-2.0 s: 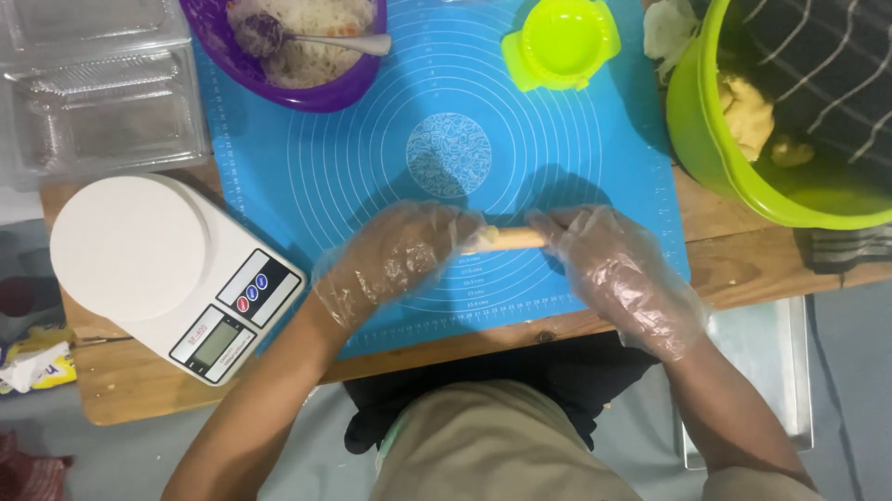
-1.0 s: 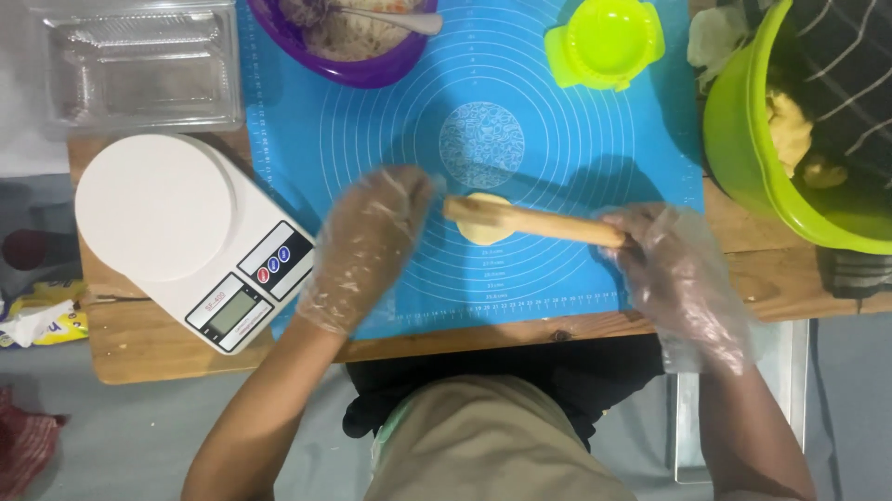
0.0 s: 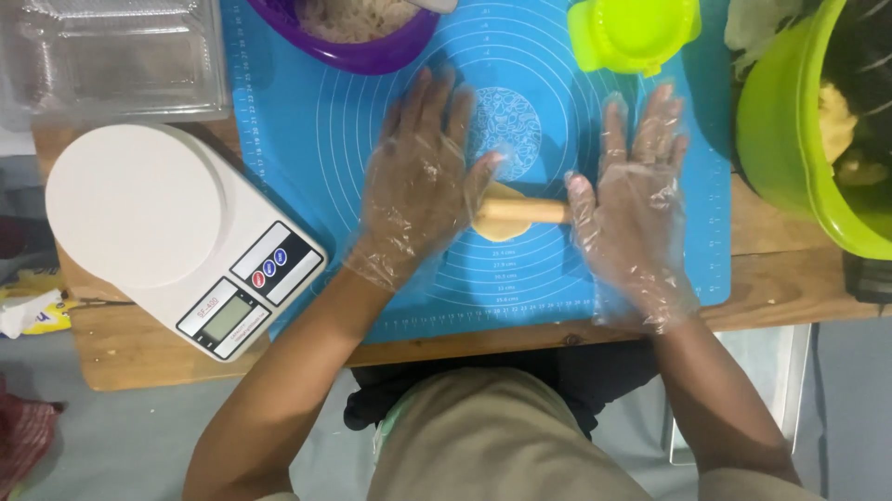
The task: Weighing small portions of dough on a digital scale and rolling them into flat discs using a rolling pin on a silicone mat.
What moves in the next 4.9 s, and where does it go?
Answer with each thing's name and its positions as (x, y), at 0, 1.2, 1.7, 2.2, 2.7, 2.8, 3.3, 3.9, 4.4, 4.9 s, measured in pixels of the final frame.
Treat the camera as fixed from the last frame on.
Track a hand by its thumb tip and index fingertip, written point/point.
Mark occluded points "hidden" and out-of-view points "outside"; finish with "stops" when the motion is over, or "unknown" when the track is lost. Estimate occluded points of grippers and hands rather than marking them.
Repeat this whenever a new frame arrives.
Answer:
wooden rolling pin: (521, 210) (516, 211) (518, 236) (519, 265) (520, 262) (520, 253) (522, 206) (519, 219) (520, 252) (520, 275)
small pale dough piece: (500, 213) (500, 213) (500, 240) (504, 262) (503, 256) (503, 249) (502, 201) (499, 210) (503, 244) (501, 267)
left hand: (502, 149)/(464, 81) (495, 163)/(455, 102) (487, 209)/(454, 146) (480, 242)/(447, 178) (486, 229)/(445, 167) (486, 213)/(444, 151) (494, 136)/(443, 70) (493, 171)/(440, 104) (482, 227)/(439, 163) (477, 269)/(442, 203)
right hand: (569, 169)/(620, 94) (568, 169)/(612, 102) (579, 211)/(596, 162) (573, 248)/(597, 204) (575, 241)/(592, 183) (575, 226)/(594, 165) (576, 147)/(632, 72) (574, 166)/(616, 98) (577, 208)/(602, 147) (582, 250)/(604, 182)

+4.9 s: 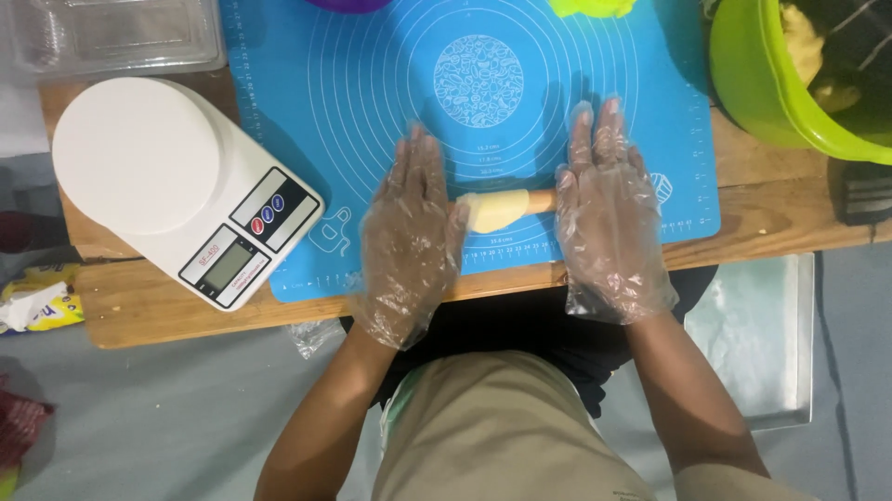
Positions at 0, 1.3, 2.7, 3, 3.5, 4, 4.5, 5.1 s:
wooden rolling pin: (510, 205) (507, 206) (499, 169) (501, 155) (502, 135) (501, 119) (505, 111) (500, 137)
small pale dough piece: (493, 210) (492, 177) (482, 167) stops
left hand: (468, 198)/(431, 140) (482, 158)/(482, 156) (483, 118)/(430, 37) (482, 92)/(433, 13) (478, 53)/outside (478, 24)/outside (471, 8)/outside (475, 58)/outside
right hand: (568, 174)/(584, 108) (554, 209)/(549, 198) (547, 125)/(557, 65) (545, 89)/(582, 30) (549, 51)/outside (551, 19)/outside outside (530, 60)/(572, 7)

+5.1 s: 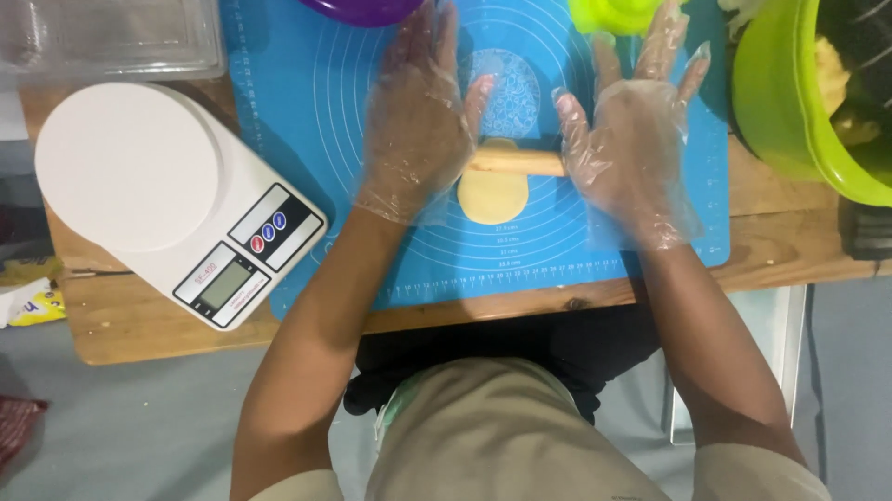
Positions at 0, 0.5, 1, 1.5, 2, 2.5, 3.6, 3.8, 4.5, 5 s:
wooden rolling pin: (517, 163) (515, 176) (514, 202) (511, 222) (513, 246) (516, 258) (655, 146) (647, 144) (665, 158) (665, 158)
small pale dough piece: (493, 184) (493, 184) (493, 184) (493, 184) (493, 184) (493, 184) (496, 198) (495, 200) (528, 221) (517, 205)
left hand: (494, 79)/(449, 2) (495, 112)/(450, 34) (471, 156)/(435, 94) (465, 183)/(435, 136) (466, 222)/(439, 166) (471, 248)/(438, 191) (501, 140)/(515, 127) (482, 132)/(494, 136) (514, 191)/(517, 205) (486, 223)/(491, 197)
right hand: (557, 92)/(601, 30) (549, 121)/(583, 69) (574, 163)/(596, 118) (568, 197)/(592, 148) (563, 233)/(591, 180) (564, 247)/(594, 192) (684, 195)/(705, 171) (683, 187)/(697, 159) (533, 241)/(551, 174) (606, 190)/(619, 141)

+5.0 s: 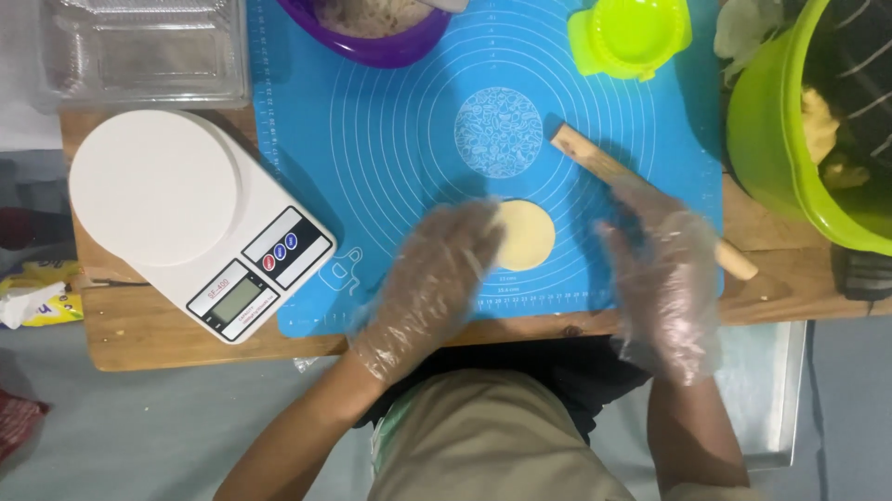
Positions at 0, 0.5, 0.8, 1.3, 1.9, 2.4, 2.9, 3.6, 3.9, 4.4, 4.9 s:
wooden rolling pin: (652, 200) (629, 183) (544, 243) (530, 242) (524, 215) (527, 191) (522, 174) (528, 184) (526, 197) (523, 216) (521, 240)
left hand: (484, 252)/(490, 227) (477, 259)/(440, 250) (489, 241)/(464, 165) (495, 203)/(448, 138) (502, 161)/(446, 91) (503, 126)/(449, 59) (500, 101)/(446, 34) (499, 100)/(445, 35) (495, 128)/(441, 61) (477, 164)/(445, 105) (467, 203)/(436, 150)
right hand: (600, 226)/(613, 180) (655, 215)/(663, 196) (551, 250)/(552, 229) (568, 228)/(594, 171) (588, 168)/(622, 107) (586, 142)/(623, 79) (594, 123)/(628, 81) (593, 104)/(642, 43) (591, 133)/(640, 76) (583, 168)/(607, 111) (590, 211)/(609, 160)

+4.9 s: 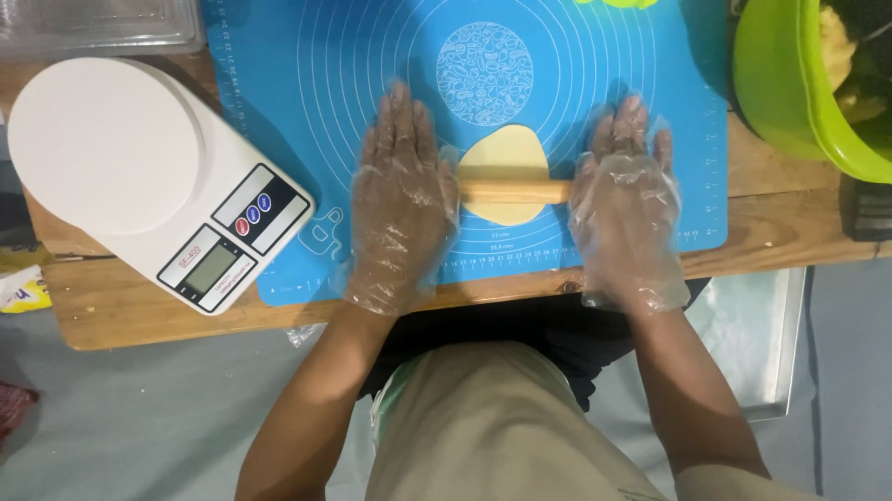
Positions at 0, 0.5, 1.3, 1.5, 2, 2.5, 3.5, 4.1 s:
wooden rolling pin: (513, 192) (512, 215) (513, 234) (515, 240) (521, 258) (674, 129) (692, 111) (663, 106)
small pale dough piece: (503, 174) (503, 174) (503, 174) (503, 174) (503, 174) (512, 190) (517, 207) (490, 186)
left hand: (452, 154)/(417, 96) (457, 200)/(425, 149) (456, 242)/(430, 193) (458, 250)/(433, 202) (470, 262)/(448, 218) (509, 141)/(514, 129) (498, 176)/(505, 172) (427, 205)/(438, 180)
right hand: (586, 158)/(606, 100) (584, 191)/(611, 140) (576, 228)/(607, 172) (575, 232)/(609, 173) (577, 265)/(582, 227) (698, 195)/(726, 169) (562, 224)/(584, 153) (681, 164)/(710, 114)

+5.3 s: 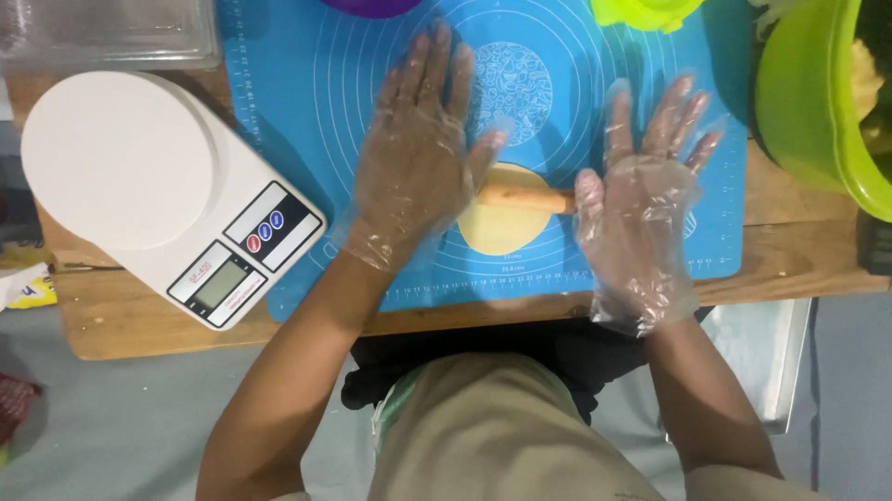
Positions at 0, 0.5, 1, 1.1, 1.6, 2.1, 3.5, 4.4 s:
wooden rolling pin: (523, 199) (521, 157) (521, 133) (522, 132) (521, 165) (520, 200) (519, 194) (524, 209)
left hand: (509, 134)/(464, 42) (514, 69)/outside (517, 24)/outside (516, 17)/outside (502, 68)/outside (494, 121)/(440, 37) (500, 137)/(459, 48) (501, 145)/(432, 59)
right hand: (586, 160)/(633, 81) (589, 104)/(650, 29) (603, 57)/(632, 42) (602, 42)/outside (585, 102)/(646, 19) (578, 149)/(621, 72) (575, 155)/(628, 65) (589, 141)/(614, 84)

